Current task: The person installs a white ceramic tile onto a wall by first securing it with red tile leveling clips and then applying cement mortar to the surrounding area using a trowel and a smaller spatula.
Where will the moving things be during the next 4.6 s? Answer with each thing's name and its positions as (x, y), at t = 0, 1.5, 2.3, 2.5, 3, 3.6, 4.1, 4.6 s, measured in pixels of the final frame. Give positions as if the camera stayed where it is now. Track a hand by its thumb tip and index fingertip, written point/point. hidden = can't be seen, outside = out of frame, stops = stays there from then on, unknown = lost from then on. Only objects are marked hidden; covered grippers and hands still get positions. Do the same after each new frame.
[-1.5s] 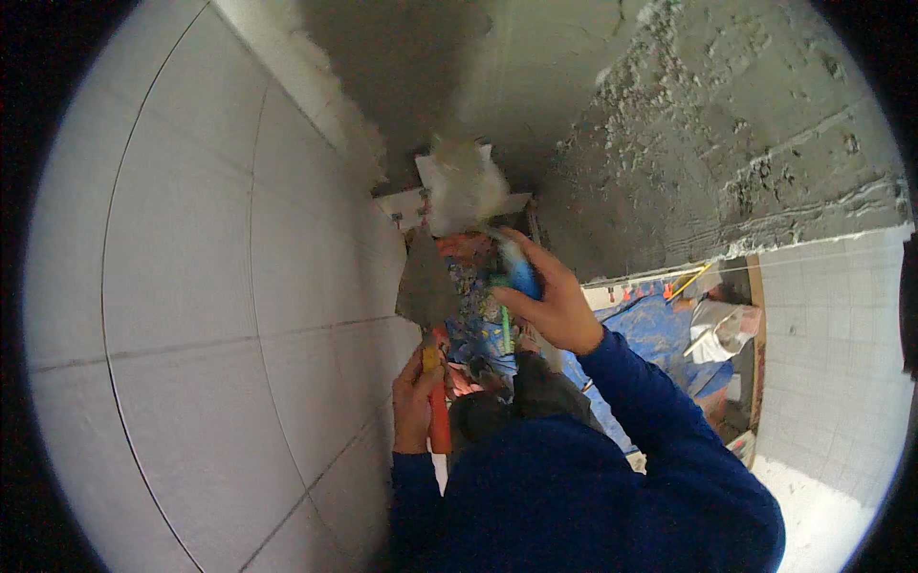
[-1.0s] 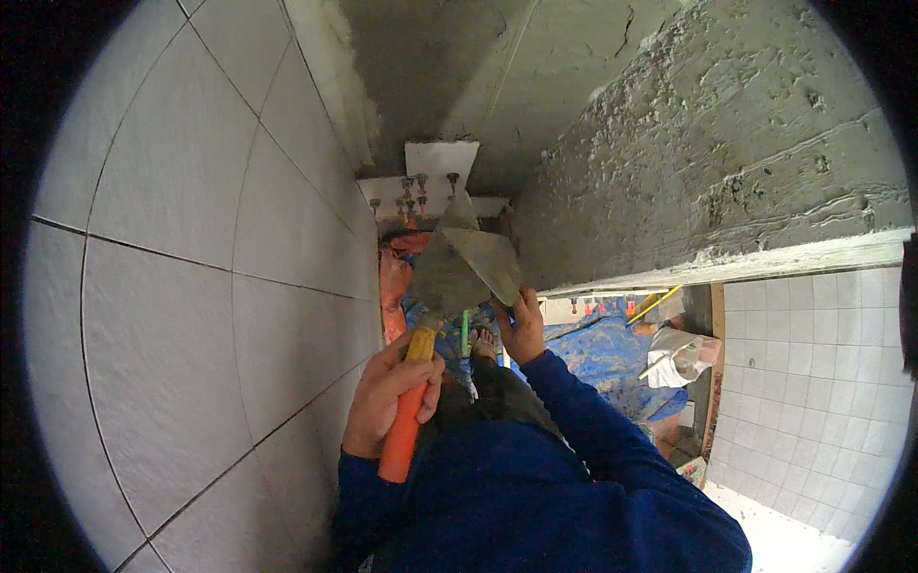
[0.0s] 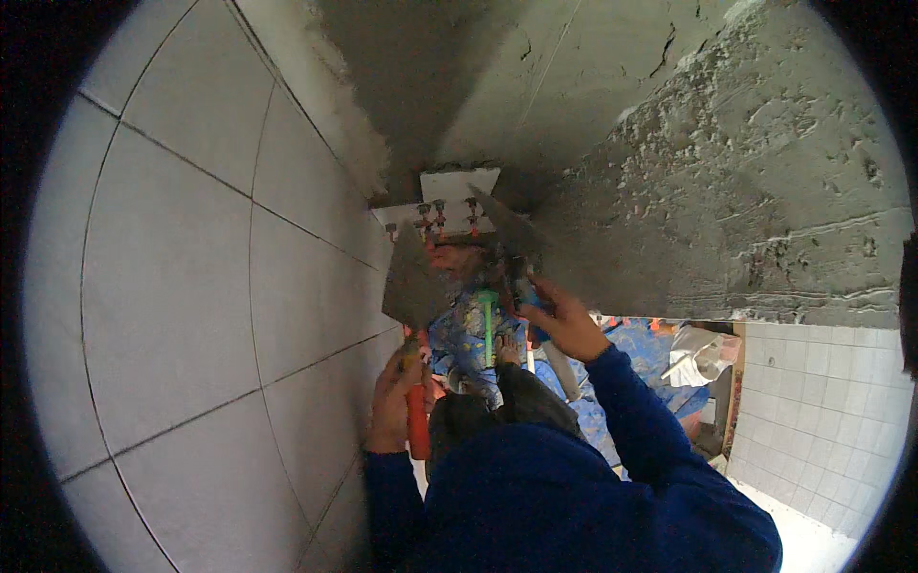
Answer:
trowel with orange and yellow handle: (412, 345) (414, 363) (419, 387) (417, 380) (420, 375) (419, 374) (424, 406) (424, 377)
trowel with cream and blue handle: (526, 286) (485, 281) (400, 217) (400, 218) (421, 210) (441, 221) (385, 199) (467, 287)
left hand: (416, 363)/(422, 345) (416, 372)/(420, 365) (422, 379)/(426, 375) (420, 380)/(423, 376) (424, 378)/(427, 377) (421, 379)/(426, 373) (424, 381)/(426, 374) (432, 380)/(434, 371)
right hand: (526, 304)/(526, 279) (482, 260)/(478, 257) (422, 185)/(401, 202) (425, 187)/(402, 204) (454, 188)/(425, 189) (466, 195)/(438, 200) (425, 183)/(395, 180) (456, 257)/(450, 245)

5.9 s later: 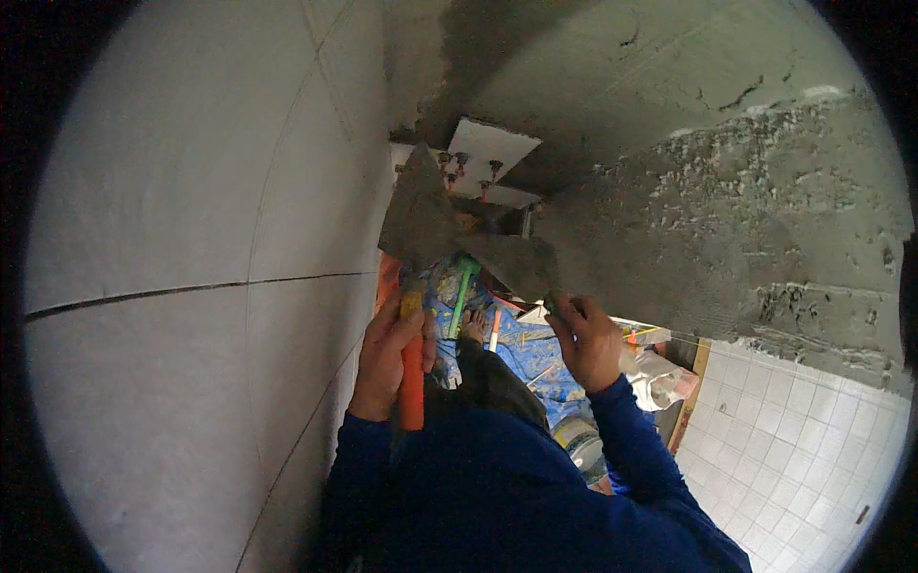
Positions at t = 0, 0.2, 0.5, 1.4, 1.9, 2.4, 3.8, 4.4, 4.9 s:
trowel with orange and yellow handle: (412, 297) (430, 307) (429, 302) (423, 311) (425, 313) (426, 311) (425, 316) (422, 307) (401, 306)
trowel with cream and blue handle: (551, 297) (570, 279) (560, 302) (549, 195) (567, 151) (579, 145) (566, 153) (511, 288) (533, 259)
left hand: (421, 313)/(427, 293) (439, 331)/(442, 297) (446, 329)/(440, 289) (436, 331)/(425, 301) (436, 334)/(427, 308) (437, 335)/(429, 305) (436, 337)/(428, 307) (419, 319)/(431, 306) (396, 311)/(406, 303)
right hand: (553, 320)/(557, 298) (570, 290)/(575, 268) (541, 320)/(548, 298) (541, 200)/(551, 178) (550, 165)/(560, 155) (573, 152)/(577, 148) (550, 159)/(561, 157) (509, 302)/(518, 278) (518, 261)/(529, 253)

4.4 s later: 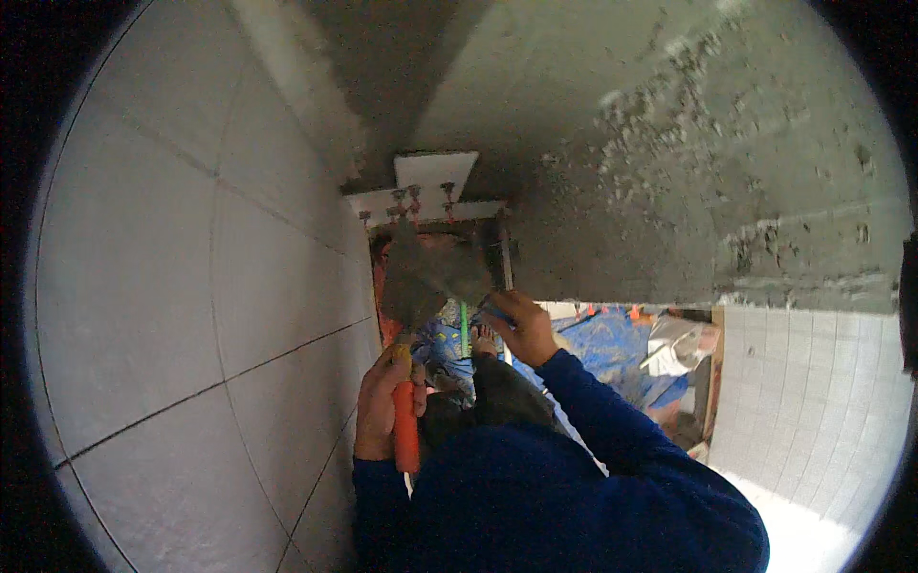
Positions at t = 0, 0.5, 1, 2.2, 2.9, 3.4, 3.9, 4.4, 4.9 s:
trowel with orange and yellow handle: (403, 347) (385, 351) (393, 355) (401, 364) (400, 369) (398, 363) (401, 361) (416, 362) (409, 388)
trowel with cream and blue handle: (488, 304) (509, 266) (515, 219) (425, 266) (391, 228) (415, 245) (482, 252) (504, 326) (491, 296)
left hand: (402, 359)/(413, 343) (381, 356)/(391, 346) (399, 363)/(400, 348) (410, 368)/(416, 366) (409, 373)/(412, 367) (409, 368)/(411, 363) (408, 365)/(411, 359) (401, 357)/(421, 356) (407, 392)/(412, 386)
right hand: (489, 317)/(492, 292) (495, 273)/(505, 262) (501, 220)/(502, 220) (415, 269)/(414, 258) (390, 208)/(378, 217) (411, 225)/(398, 231) (472, 249)/(469, 228) (507, 352)/(508, 322) (480, 304)/(494, 287)

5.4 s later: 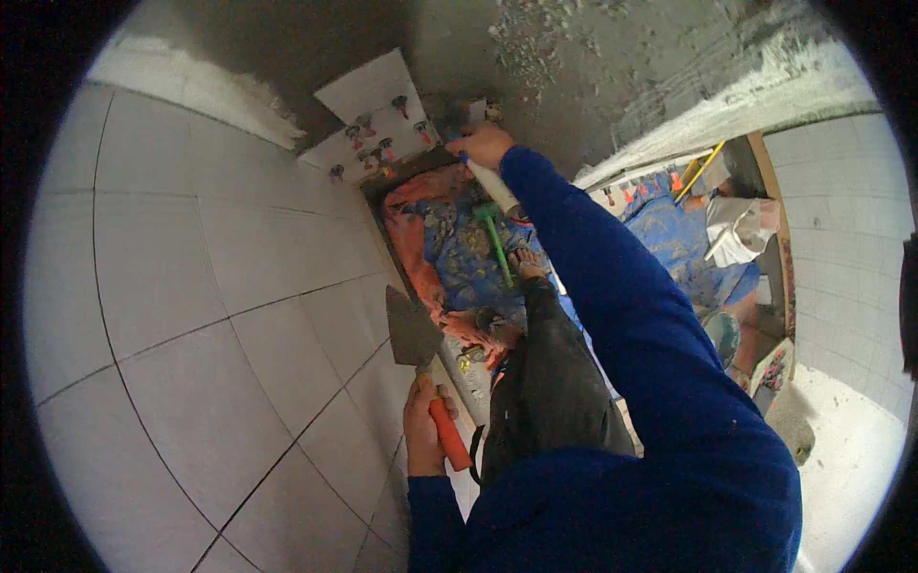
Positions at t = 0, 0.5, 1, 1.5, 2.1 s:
trowel with orange and yellow handle: (425, 380) (430, 377) (437, 365) (566, 336) (652, 409)
trowel with cream and blue handle: (468, 155) (486, 107) (559, 304) (587, 345) (655, 423)
left hand: (427, 384)/(431, 377) (433, 379)/(440, 373) (444, 374)/(448, 358) (560, 346)/(562, 337) (546, 322)/(543, 323)
right hand: (450, 151)/(452, 146) (462, 92)/(462, 101) (550, 334)/(559, 312) (563, 375)/(591, 330) (647, 408)/(646, 416)

